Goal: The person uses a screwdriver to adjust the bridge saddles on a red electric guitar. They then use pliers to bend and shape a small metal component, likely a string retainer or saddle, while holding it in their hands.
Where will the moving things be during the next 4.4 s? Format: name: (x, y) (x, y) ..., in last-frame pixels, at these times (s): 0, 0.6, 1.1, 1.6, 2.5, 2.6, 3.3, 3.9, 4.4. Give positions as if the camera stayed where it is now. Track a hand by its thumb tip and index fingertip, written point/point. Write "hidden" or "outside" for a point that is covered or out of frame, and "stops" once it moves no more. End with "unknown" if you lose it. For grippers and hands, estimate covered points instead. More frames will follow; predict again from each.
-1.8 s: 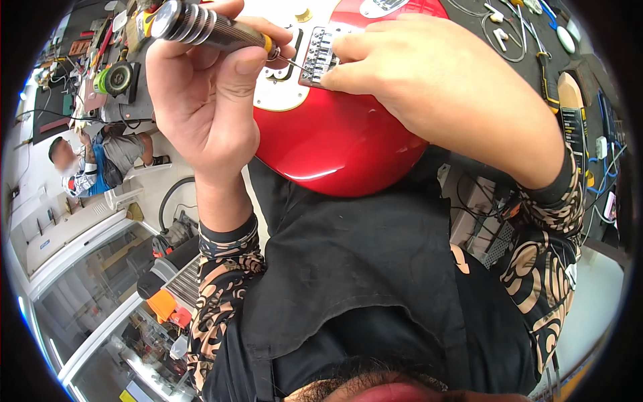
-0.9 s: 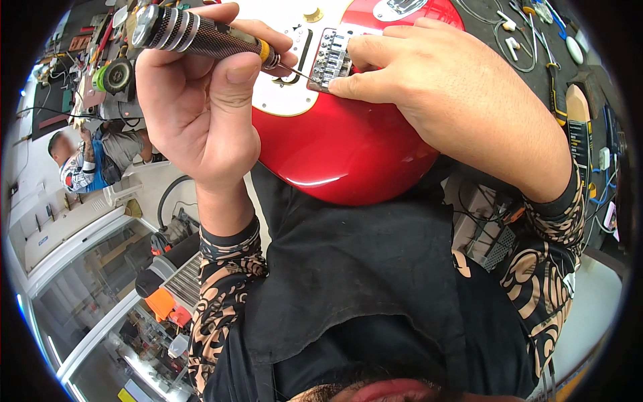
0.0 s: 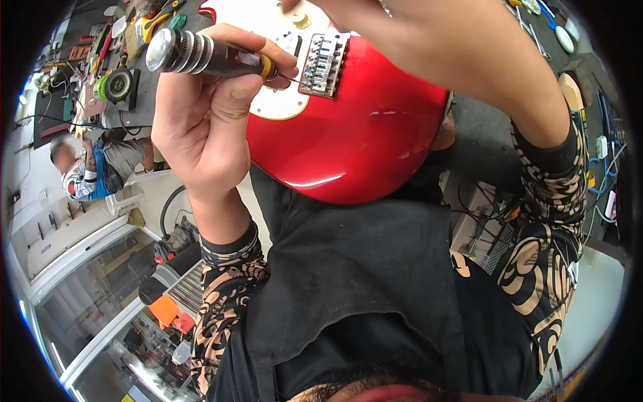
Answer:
black and silver precision screwdriver: (223, 58) hidden hidden (218, 70) (237, 75) (240, 81) (207, 42) (215, 35) hidden
left hand: (251, 71)/(249, 35) (209, 112)/(193, 96) (204, 121)/(177, 92) (250, 82)/(234, 47) (269, 82)/(102, 74) (269, 81)/(102, 73) (219, 53)/(86, 55) (235, 48)/(99, 41) (262, 52)/(109, 46)
right hand: (389, 46)/(349, 40) (303, 59)/(281, 49) (304, 72)/(281, 58) (380, 90)/(353, 75) (375, 110)/(348, 80) (374, 111)/(347, 82) (366, 73)/(340, 66) (363, 75)/(331, 68) (357, 48)/(334, 47)

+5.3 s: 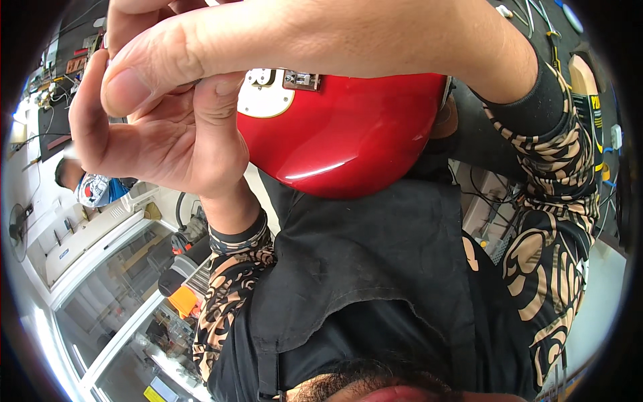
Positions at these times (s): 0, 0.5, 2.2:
left hand: (221, 48)/(80, 82) (208, 38)/(84, 42) (219, 25)/(80, 24)
right hand: (305, 33)/(292, 38) (345, 64)/(328, 54) unknown

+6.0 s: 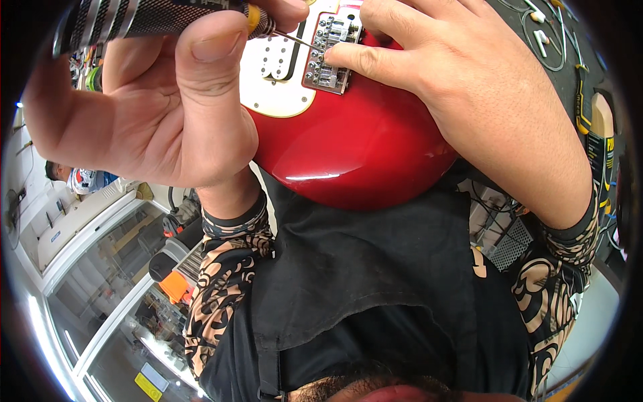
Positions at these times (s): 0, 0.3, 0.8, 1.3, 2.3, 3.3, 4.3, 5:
black and silver precision screwdriver: (176, 14) (212, 10) (190, 8) (182, 3) (227, 2) (239, 18) (195, 48) (232, 31)

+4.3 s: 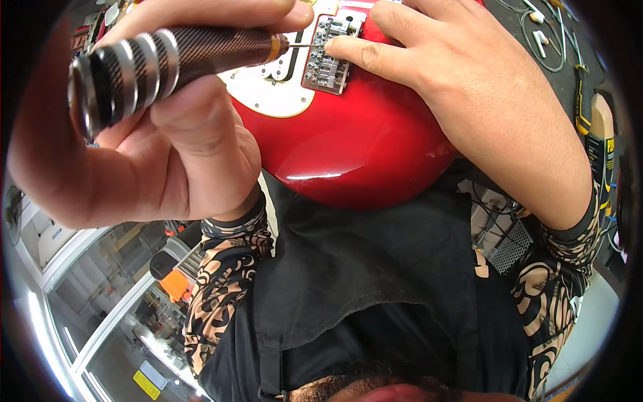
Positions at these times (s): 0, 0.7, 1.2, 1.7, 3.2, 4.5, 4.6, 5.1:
black and silver precision screwdriver: (206, 53) (245, 35) (192, 34) (157, 10) (162, 38) outside outside outside

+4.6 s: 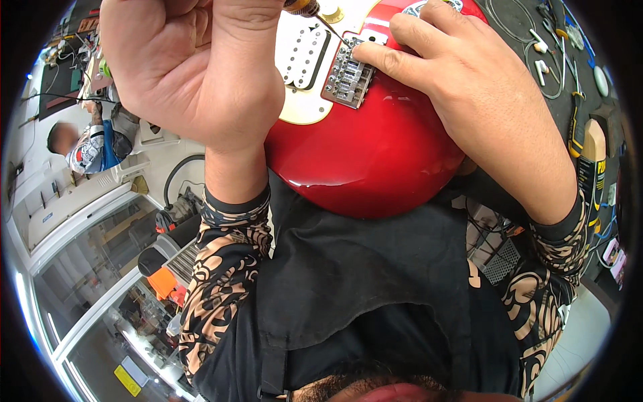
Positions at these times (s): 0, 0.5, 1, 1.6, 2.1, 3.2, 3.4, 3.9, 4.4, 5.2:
black and silver precision screwdriver: (299, 6) (337, 23) (302, 44) (358, 34) (327, 4) (301, 2) outside (126, 41) (225, 68) (210, 98)
right hand: (426, 88)/(380, 47) (429, 86)/(381, 45) (431, 86)/(385, 47) (430, 81)/(382, 49) (427, 70)/(373, 40) (429, 64)/(365, 41) (427, 61)/(361, 37) (427, 32)/(394, 13) (256, 74)/(241, 52) outside

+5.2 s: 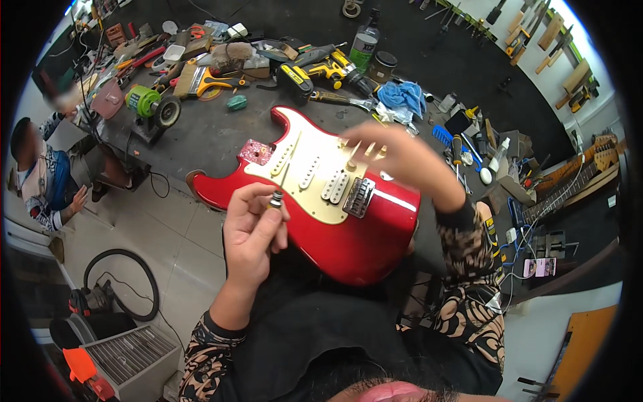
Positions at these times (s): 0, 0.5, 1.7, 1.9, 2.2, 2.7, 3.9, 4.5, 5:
black and silver precision screwdriver: (275, 200) (332, 130) (359, 105) (349, 111) stops
blue cloth: (402, 96) (430, 65) (407, 113) stops
left hand: (276, 209)/(274, 187) (342, 135)/(350, 114) (359, 99)/(370, 86) (343, 117)/(353, 105) (212, 173)/(212, 166) (199, 158)/(202, 156) (185, 133)/(182, 147) stops
right hand: (360, 153)/(351, 134) (445, 67)/(441, 70) (414, 91)/(417, 84) (415, 83)/(420, 87) (424, 80)/(427, 95) (457, 189)/(456, 205) (446, 249)/(449, 254) (468, 219)/(480, 209) (463, 217)/(472, 207)

